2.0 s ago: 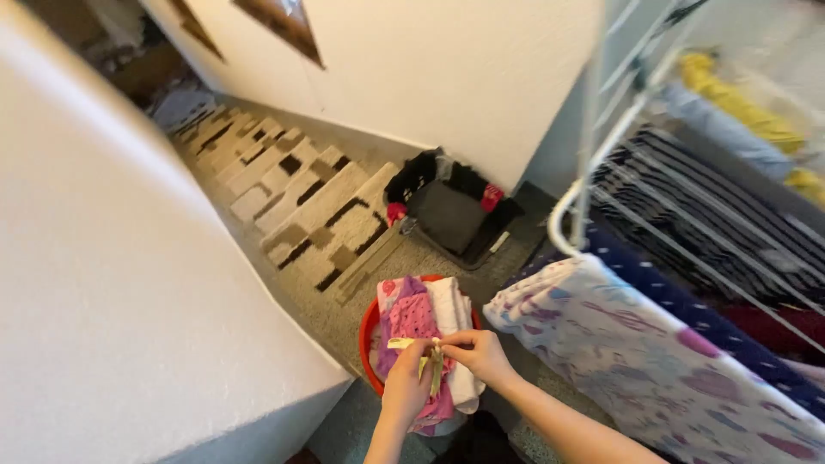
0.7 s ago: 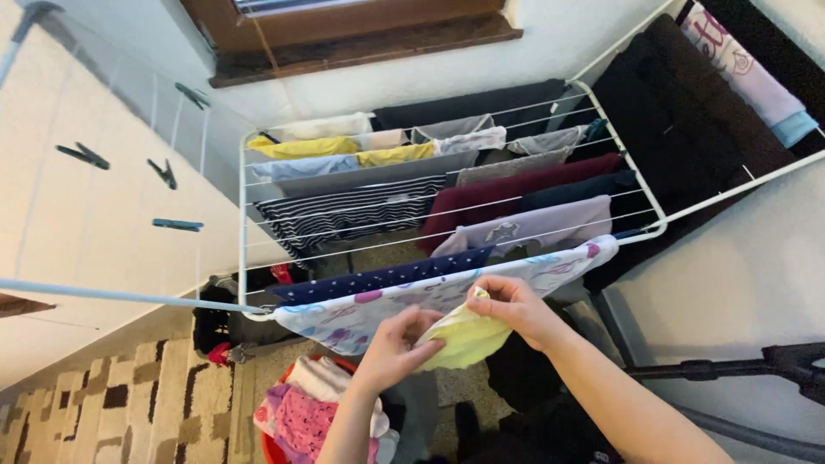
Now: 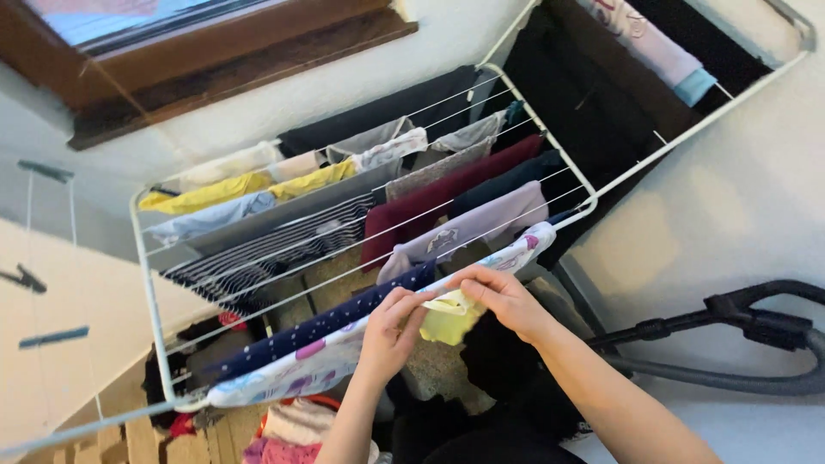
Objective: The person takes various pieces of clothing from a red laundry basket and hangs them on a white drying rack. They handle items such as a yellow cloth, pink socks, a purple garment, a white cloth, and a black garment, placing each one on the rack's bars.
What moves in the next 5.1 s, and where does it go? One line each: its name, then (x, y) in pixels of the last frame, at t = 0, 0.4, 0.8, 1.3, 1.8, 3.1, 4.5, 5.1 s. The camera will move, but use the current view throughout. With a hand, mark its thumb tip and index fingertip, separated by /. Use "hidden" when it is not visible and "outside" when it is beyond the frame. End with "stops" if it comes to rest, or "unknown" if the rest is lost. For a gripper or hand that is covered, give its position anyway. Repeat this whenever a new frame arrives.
small pale yellow cloth: (449, 318) (399, 269) (371, 223) (365, 219) (360, 165) (379, 154) (397, 154) (377, 164)
black and white striped garment: (271, 255) (271, 255) (271, 255) (271, 255) (271, 255) (271, 255) (249, 226) (236, 218)
small grey garment: (438, 171) (438, 171) (438, 171) (438, 171) (434, 176) (481, 150) stops
left hand: (422, 306)/(437, 296) (395, 264)/(386, 271) (347, 247)/(321, 251) (372, 217)/(355, 221) (376, 192)/(364, 194) (358, 183)/(357, 173) (324, 213)/(328, 215) (363, 188)/(359, 178)
right hand: (462, 282)/(449, 283) (415, 266)/(407, 267) (414, 248)/(436, 243) (378, 210)/(374, 189) (476, 147)/(472, 145) (415, 169)/(404, 158) (380, 184)/(380, 183) (405, 177)/(397, 166)

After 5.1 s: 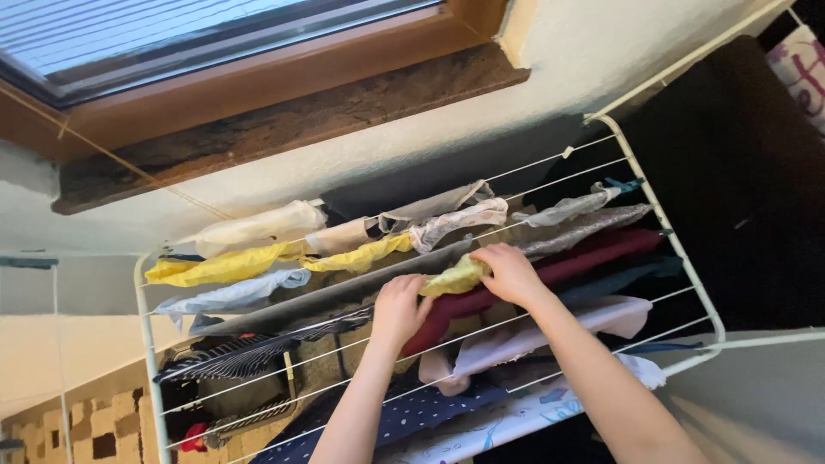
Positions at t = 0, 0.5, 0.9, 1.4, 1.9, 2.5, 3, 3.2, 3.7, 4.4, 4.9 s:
small pale yellow cloth: (455, 276) (449, 276) (463, 280) (463, 280) (440, 289) (464, 267) (456, 269) (451, 283) stops
black and white striped garment: (264, 348) (264, 348) (286, 349) (302, 339) (300, 330) stops
left hand: (431, 297)/(425, 280) (421, 309)/(408, 276) (241, 363)/(241, 345) (169, 371)/(175, 372) (236, 449)/(229, 424) outside outside outside outside outside outside
right hand: (483, 278)/(473, 260) (482, 278)/(472, 261) (392, 312)/(383, 300) (413, 297)/(403, 284) (451, 299)/(441, 283) (429, 290)/(419, 285) (476, 288)/(470, 260) (462, 311)/(457, 287) outside outside outside

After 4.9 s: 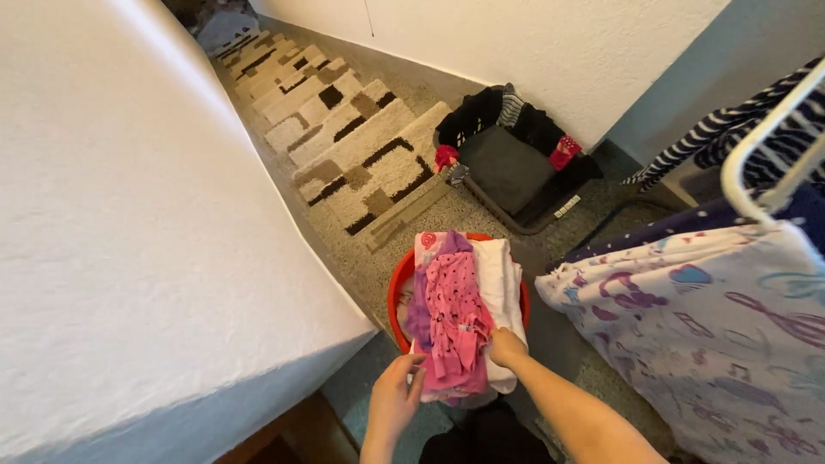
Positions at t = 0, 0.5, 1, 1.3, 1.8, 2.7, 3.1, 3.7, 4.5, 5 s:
pink patterned garment: (456, 313) (452, 311) (512, 305) (647, 322) outside outside outside hidden outside hidden
left hand: (424, 370)/(426, 358) (460, 361)/(463, 353) (515, 318)/(496, 285) (604, 298)/(594, 298) outside unknown
right hand: (497, 347)/(490, 339) (480, 332)/(469, 325) (512, 295)/(509, 283) (645, 250)/(618, 239) outside outside unknown

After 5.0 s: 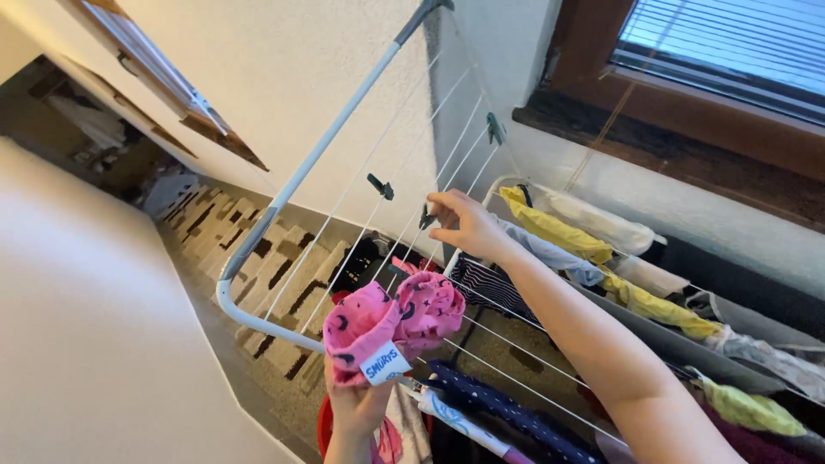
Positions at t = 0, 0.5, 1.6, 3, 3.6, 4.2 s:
pink patterned garment: (391, 329) hidden (378, 349) (446, 274) (422, 271) (432, 272)
dark green clothespin: (427, 217) (446, 189) (475, 149) stops
teal clothespin: hidden hidden (433, 210) (455, 178) stops
right hand: (432, 233)/(430, 200) (460, 195)/(455, 192) (452, 224)/(440, 229) (496, 208)/(489, 198) (461, 237)/(440, 227) (457, 224)/(461, 213)

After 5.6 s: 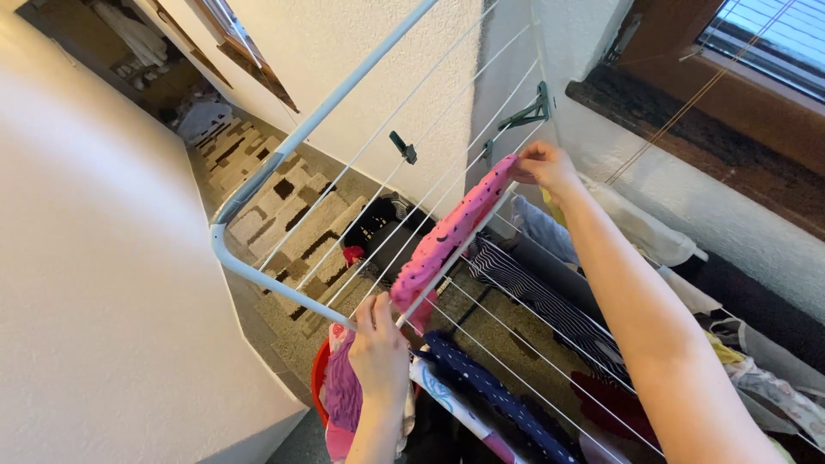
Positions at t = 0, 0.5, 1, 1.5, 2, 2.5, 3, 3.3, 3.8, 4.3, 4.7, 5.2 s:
pink patterned garment: (451, 235) (455, 236) (457, 238) (457, 238) (471, 215) (482, 212) stops
purple garment: (342, 384) (342, 384) (342, 384) (342, 384) (342, 384) (342, 384) (342, 384) (342, 384) (342, 371) (312, 382) (259, 437) outside
left hand: (384, 319)/(385, 301) (397, 313)/(399, 283) (396, 309)/(399, 291) (399, 312)/(396, 291) (342, 365)/(333, 360) outside outside outside/(246, 458) (287, 447)/(288, 439) (272, 438)/(279, 425) (267, 445)/(264, 429) outside
right hand: (517, 163)/(520, 159) (495, 156)/(494, 147) (496, 138)/(508, 146) (497, 212)/(485, 215) (465, 221)/(450, 204) (371, 387)/(367, 396) (298, 434)/(297, 436) (329, 426)/(327, 423) (336, 420)/(322, 412) (315, 403)/(309, 401) (248, 436)/(244, 431) outside

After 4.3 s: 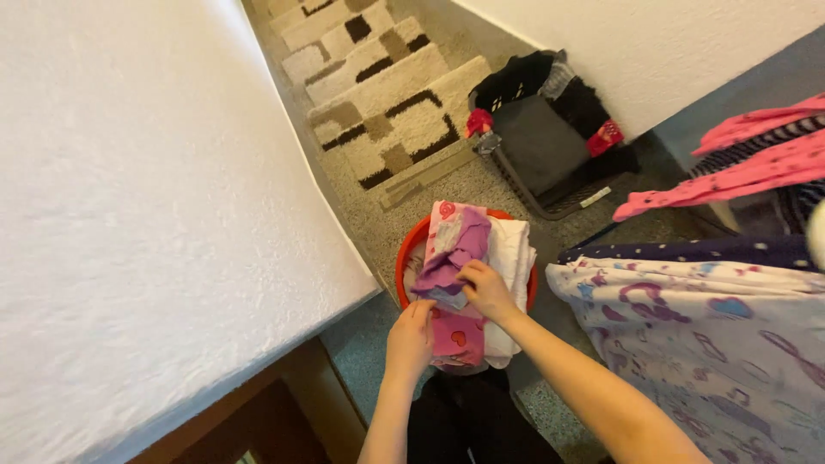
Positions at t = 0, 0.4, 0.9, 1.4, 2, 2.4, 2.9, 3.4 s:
purple garment: (454, 258) (484, 314) outside outside outside outside outside outside
left hand: (428, 316)/(435, 302) (485, 330)/(489, 304) outside unknown
right hand: (464, 286)/(456, 281) (551, 314)/(552, 304) outside outside outside outside unknown

